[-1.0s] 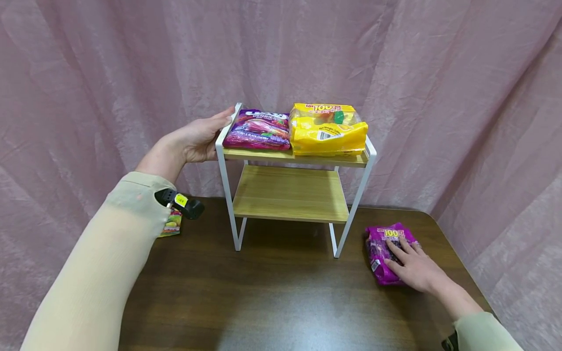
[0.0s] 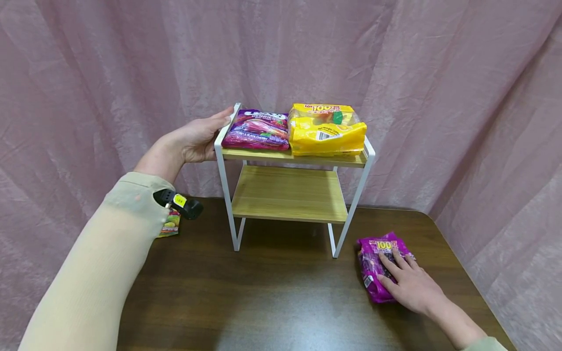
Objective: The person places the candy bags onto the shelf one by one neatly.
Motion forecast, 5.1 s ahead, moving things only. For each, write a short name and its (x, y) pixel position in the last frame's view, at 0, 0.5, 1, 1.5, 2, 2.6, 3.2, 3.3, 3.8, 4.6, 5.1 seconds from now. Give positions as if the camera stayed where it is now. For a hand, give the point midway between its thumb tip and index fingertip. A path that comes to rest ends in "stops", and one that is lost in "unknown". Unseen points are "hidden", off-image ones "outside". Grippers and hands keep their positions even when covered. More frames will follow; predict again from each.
magenta Lot 100 blackcurrant candy bag: (385, 266) (382, 272) (379, 278) (376, 281) (374, 285) (376, 284) (372, 289) (370, 291) (359, 297) (337, 302) (320, 303)
right hand: (374, 265) (370, 270) (367, 275) (364, 279) (362, 281) (373, 286) (368, 298) (366, 300) (354, 307) (329, 314) (310, 314)

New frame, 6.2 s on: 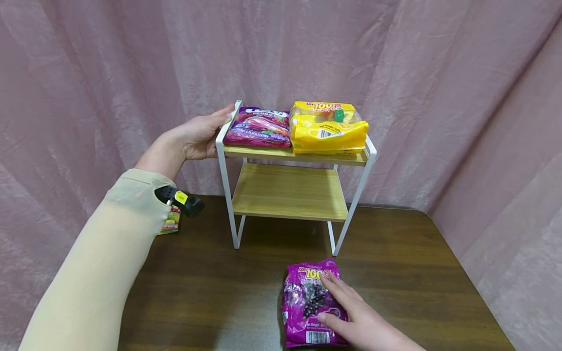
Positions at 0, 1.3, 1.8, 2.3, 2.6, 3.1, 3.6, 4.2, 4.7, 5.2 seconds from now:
right hand: (317, 293) (335, 295) (334, 299) (333, 301) (331, 301) (330, 299) (334, 297) stops

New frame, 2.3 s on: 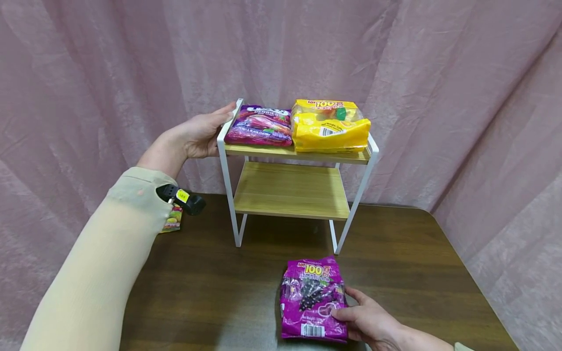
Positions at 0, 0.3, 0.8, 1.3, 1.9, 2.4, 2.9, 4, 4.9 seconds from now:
magenta Lot 100 blackcurrant candy bag: (313, 298) (313, 298) (314, 297) (316, 297) (316, 297) (317, 298) (317, 298) (319, 295) (320, 284)
right hand: (335, 300) (333, 300) (332, 298) (336, 296) (336, 294) (337, 296) (336, 296) (339, 293) (341, 278)

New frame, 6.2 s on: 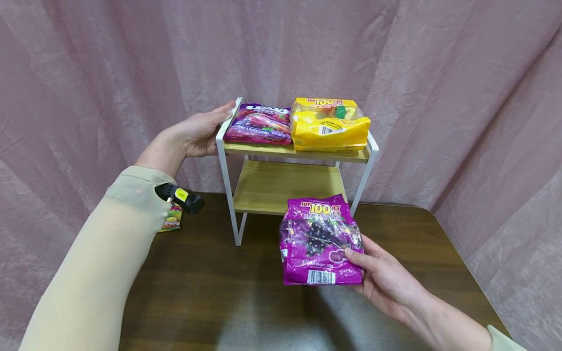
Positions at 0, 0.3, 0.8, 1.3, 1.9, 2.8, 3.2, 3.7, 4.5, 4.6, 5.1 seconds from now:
magenta Lot 100 blackcurrant candy bag: (321, 240) (322, 230) (321, 222) (322, 218) (322, 217) (320, 217) (320, 215) (317, 209) stops
right hand: (342, 237) (343, 228) (343, 220) (344, 217) (343, 216) (336, 225) (337, 222) (335, 215) (337, 213) (337, 214) (332, 223)

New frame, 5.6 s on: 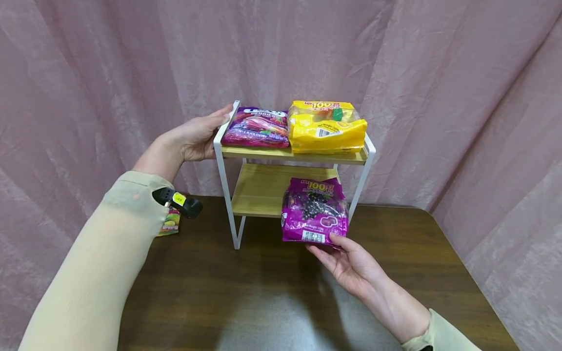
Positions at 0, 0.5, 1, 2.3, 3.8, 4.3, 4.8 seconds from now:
magenta Lot 100 blackcurrant candy bag: (314, 211) (316, 206) (317, 198) (320, 192) stops
right hand: (326, 232) (328, 226) (329, 214) (331, 214) (369, 215) (385, 148) (380, 112)

